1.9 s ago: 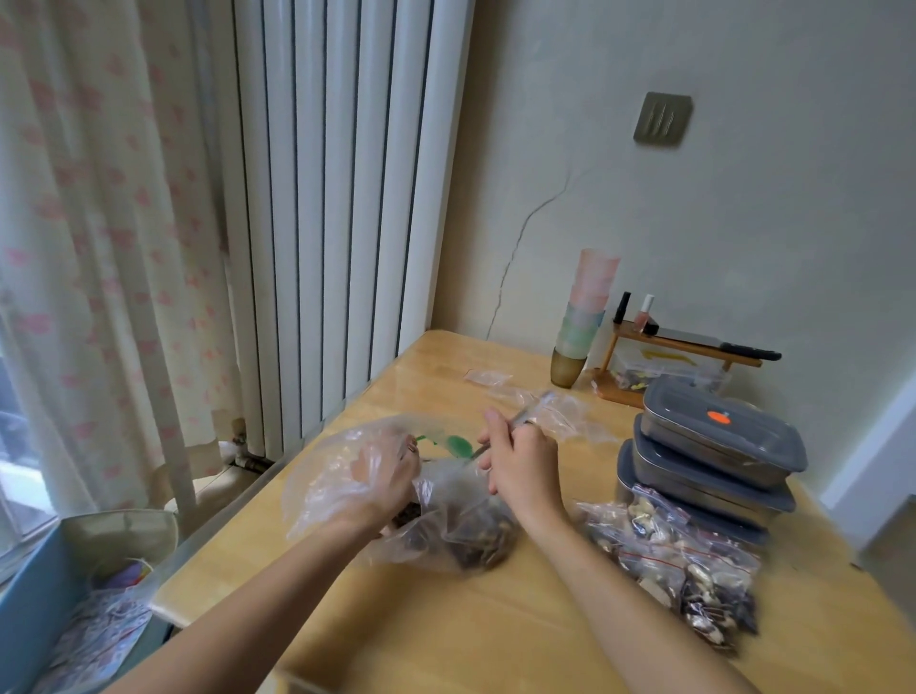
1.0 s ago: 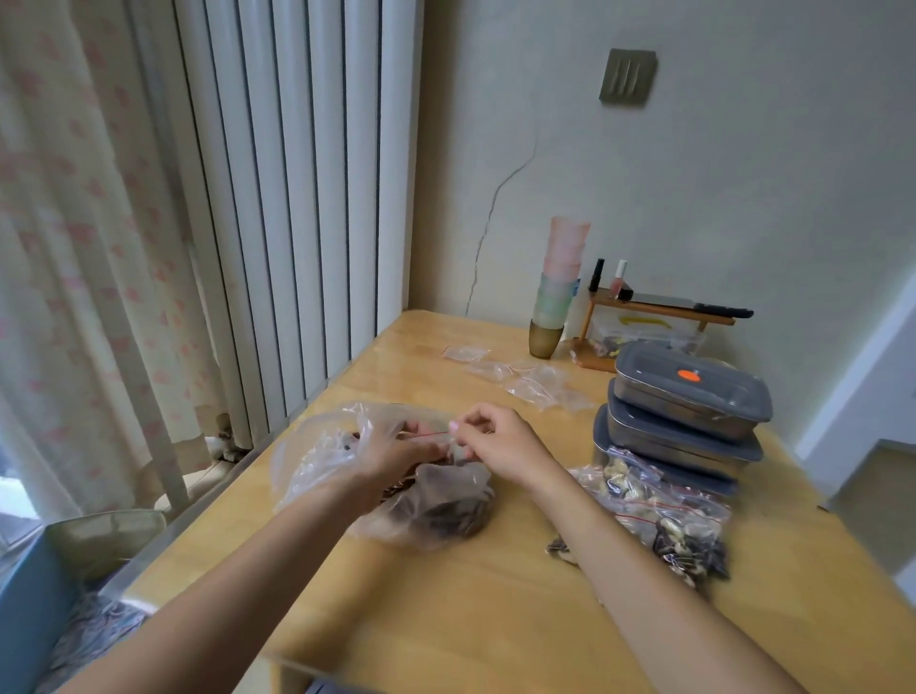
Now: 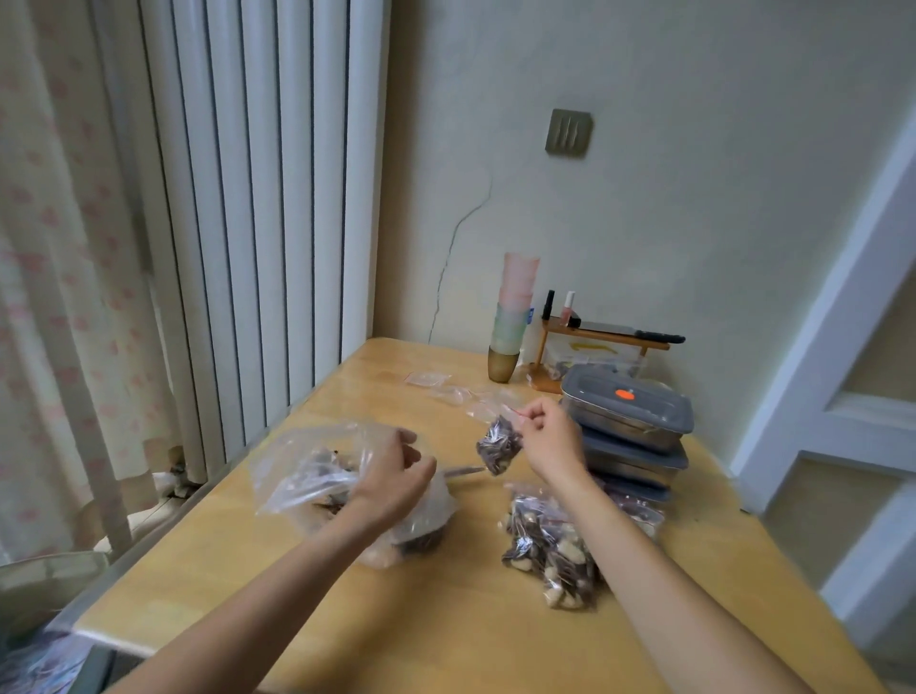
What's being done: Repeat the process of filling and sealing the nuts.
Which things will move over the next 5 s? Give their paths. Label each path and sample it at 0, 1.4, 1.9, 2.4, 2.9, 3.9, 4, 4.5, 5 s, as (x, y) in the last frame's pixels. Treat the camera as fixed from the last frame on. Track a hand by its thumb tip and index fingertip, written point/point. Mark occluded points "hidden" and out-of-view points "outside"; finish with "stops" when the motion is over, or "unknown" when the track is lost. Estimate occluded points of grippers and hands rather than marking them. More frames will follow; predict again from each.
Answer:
metal spoon: (451, 472) (451, 472) (451, 472) (451, 472) (451, 472) hidden hidden (405, 472) (380, 442)
small clear zip bag: (498, 441) (498, 505) stops
small clear zip bag: hidden (505, 412) (488, 413) (496, 416) (422, 411) (374, 446) (371, 444) (339, 461) hidden
right hand: (526, 419)/(520, 420) (483, 421)/(480, 417) (479, 419)/(488, 416) (510, 414)/(504, 426) (423, 406)/(422, 395) (411, 442)/(366, 440) (417, 432)/(381, 431) (464, 473)/(463, 469) (380, 421)/(380, 429)

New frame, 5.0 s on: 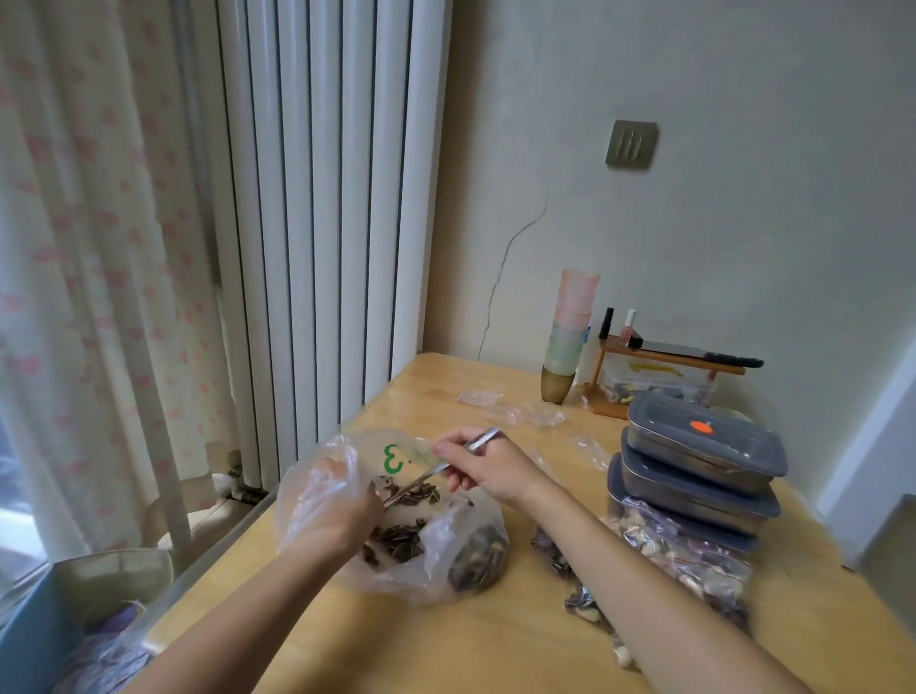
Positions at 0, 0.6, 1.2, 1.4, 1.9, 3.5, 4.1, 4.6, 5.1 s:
large translucent plastic bag of nuts: (398, 518) (401, 514) (412, 505) (419, 502) (412, 501) (406, 505) (403, 505) (400, 506) (406, 515)
metal spoon: (437, 469) (473, 445) (470, 449) (474, 449) (509, 459) (463, 417) (451, 431) (442, 442) (481, 453)
left hand: (365, 461)/(360, 458) (390, 469)/(384, 479) (389, 445)/(384, 456) (415, 445)/(408, 453) (366, 441)/(372, 440) (410, 454)/(419, 469) unknown
right hand: (436, 447)/(436, 455) (460, 405)/(481, 438) (467, 403)/(479, 443) (481, 409)/(479, 449) (528, 429)/(512, 458) (459, 362)/(473, 403) unknown

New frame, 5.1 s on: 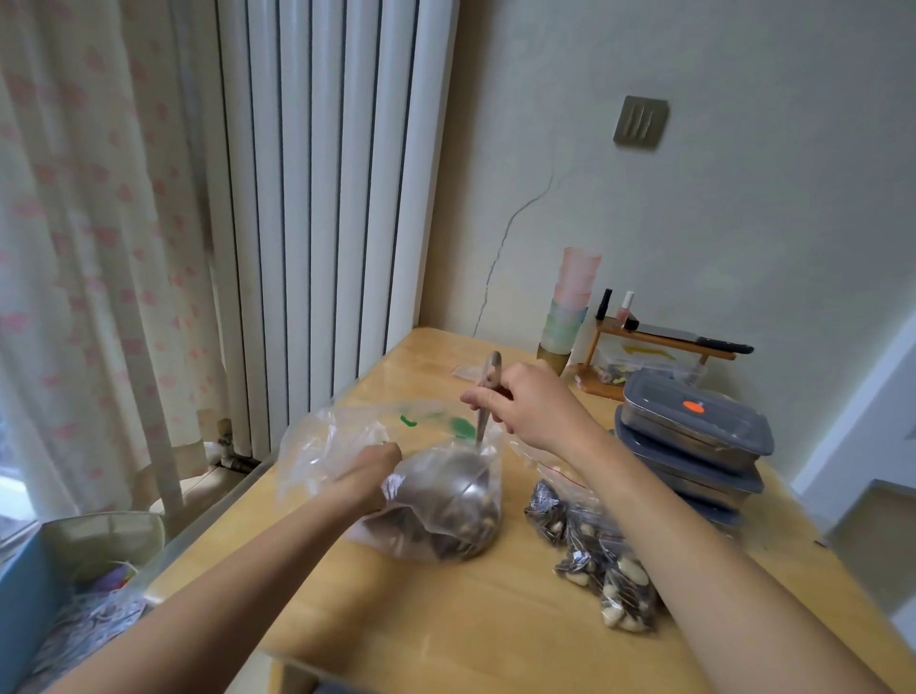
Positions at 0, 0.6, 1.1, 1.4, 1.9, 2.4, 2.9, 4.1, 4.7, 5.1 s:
large translucent plastic bag of nuts: (401, 484) (398, 482) (397, 478) (401, 475) (437, 461) (433, 462) (448, 452) (414, 448) stops
metal spoon: (482, 422) (474, 420) (481, 426) (478, 427) (516, 414) (503, 411) (517, 392) (517, 415) (504, 394) (486, 382)
left hand: (395, 476)/(390, 475) (385, 478)/(379, 457) (386, 499)/(403, 479) (390, 536)/(415, 516) (410, 470)/(420, 457) (385, 460)/(391, 463) (436, 429)/(419, 441) (448, 442)/(424, 399) (428, 446)/(406, 384) (437, 450)/(414, 381)
right hand: (462, 388)/(472, 406) (464, 378)/(473, 407) (461, 394)/(472, 416) (456, 396)/(468, 417) (503, 363)/(521, 399) (498, 362)/(506, 399) (507, 369)/(509, 406) (557, 377)/(541, 404) (557, 352)/(538, 380) (507, 324)/(503, 369)

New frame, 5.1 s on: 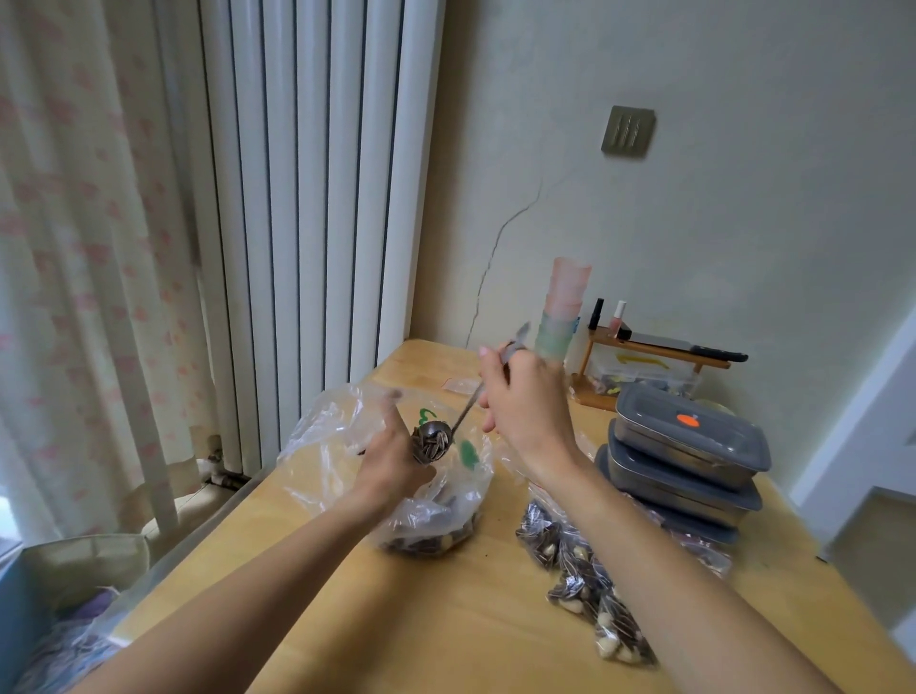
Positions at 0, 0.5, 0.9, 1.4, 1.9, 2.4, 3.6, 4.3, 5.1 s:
large translucent plastic bag of nuts: (398, 475) (392, 475) (393, 474) (388, 476) (385, 478) (378, 482) stops
metal spoon: (471, 402) (426, 406) (429, 399) (458, 422) (467, 435) (470, 438) (489, 418) (421, 414) (465, 429)
small clear zip bag: (417, 464) (415, 459) (412, 455) hidden hidden hidden (387, 460) (399, 460) (393, 448)
left hand: (425, 470)/(400, 399) (421, 467)/(375, 394) (421, 461)/(383, 398) (385, 458)/(375, 445) (404, 459)/(402, 474) (396, 472)/(391, 483) (372, 423)/(371, 408) (415, 466)/(365, 409) (390, 449)/(377, 410)
right hand: (492, 342)/(489, 387) (423, 381)/(434, 386) (431, 372)/(439, 377) (452, 377)/(464, 393) (447, 395)/(466, 418) (459, 394)/(477, 431) (543, 364)/(524, 399) (428, 385)/(439, 392) (490, 375)/(483, 415)

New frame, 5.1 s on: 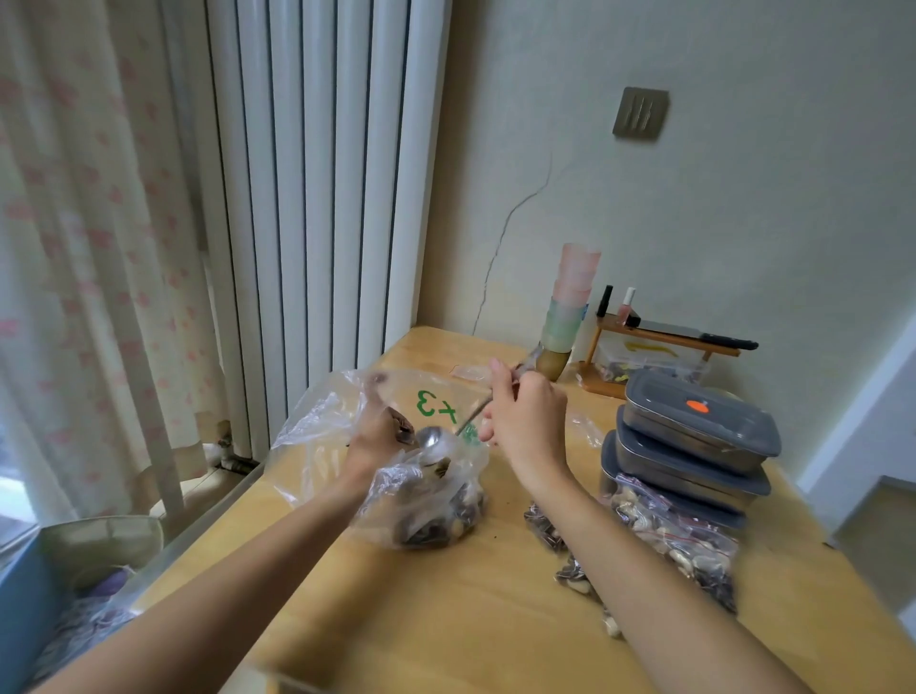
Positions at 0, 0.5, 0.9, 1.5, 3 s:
metal spoon: (475, 412) (457, 435) hidden hidden hidden
small clear zip bag: (402, 432) (416, 436) (421, 436) (414, 437) (431, 431)
left hand: (400, 433)/(386, 394) (408, 421)/(403, 397) (413, 394)/(426, 416) (424, 446)/(405, 391) (411, 434)/(422, 442)
right hand: (500, 358)/(493, 398) (468, 413)/(461, 458) (432, 416)/(419, 420) (427, 449)/(417, 461) (462, 395)/(454, 399)

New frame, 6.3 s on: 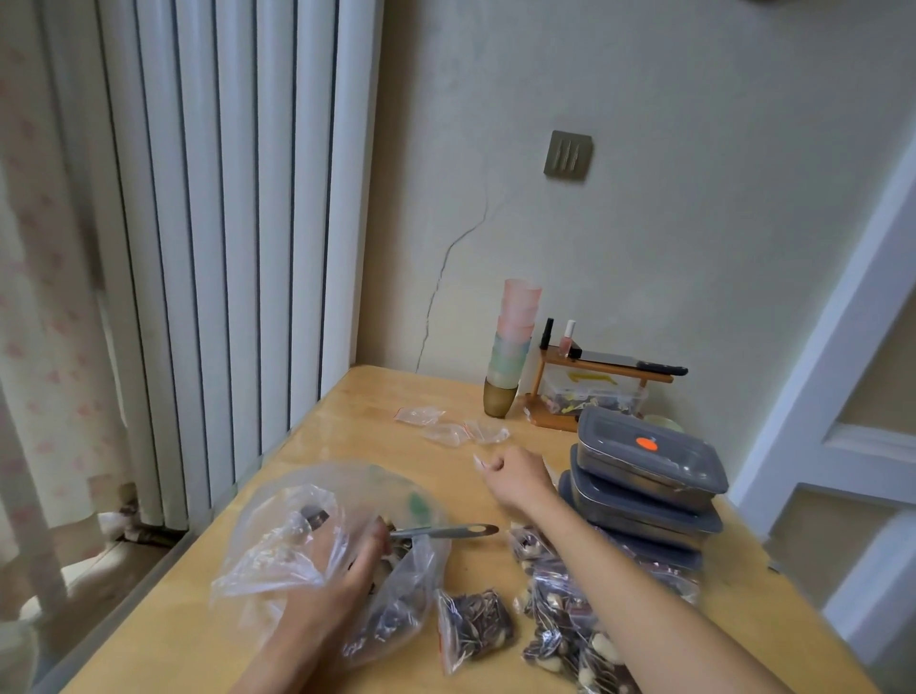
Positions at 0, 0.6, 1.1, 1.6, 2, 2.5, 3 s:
metal spoon: (415, 532) (415, 532) (415, 532) (403, 534) (397, 536) (390, 537) (409, 479)
small clear zip bag: (488, 464) (390, 510) (387, 515) (374, 530) (379, 519) (384, 563) (412, 516)
left hand: (391, 524)/(405, 545) (396, 492)/(402, 514) (395, 578)/(408, 541) (411, 545)/(408, 542) (401, 546)/(386, 547) (415, 605)/(390, 589) (463, 534)/(459, 539)
right hand: (483, 469)/(496, 485) (389, 525)/(390, 520) (399, 520)/(390, 521) (367, 514)/(363, 538) (386, 494)/(374, 512) (474, 532)/(473, 516) (422, 462)/(418, 458)

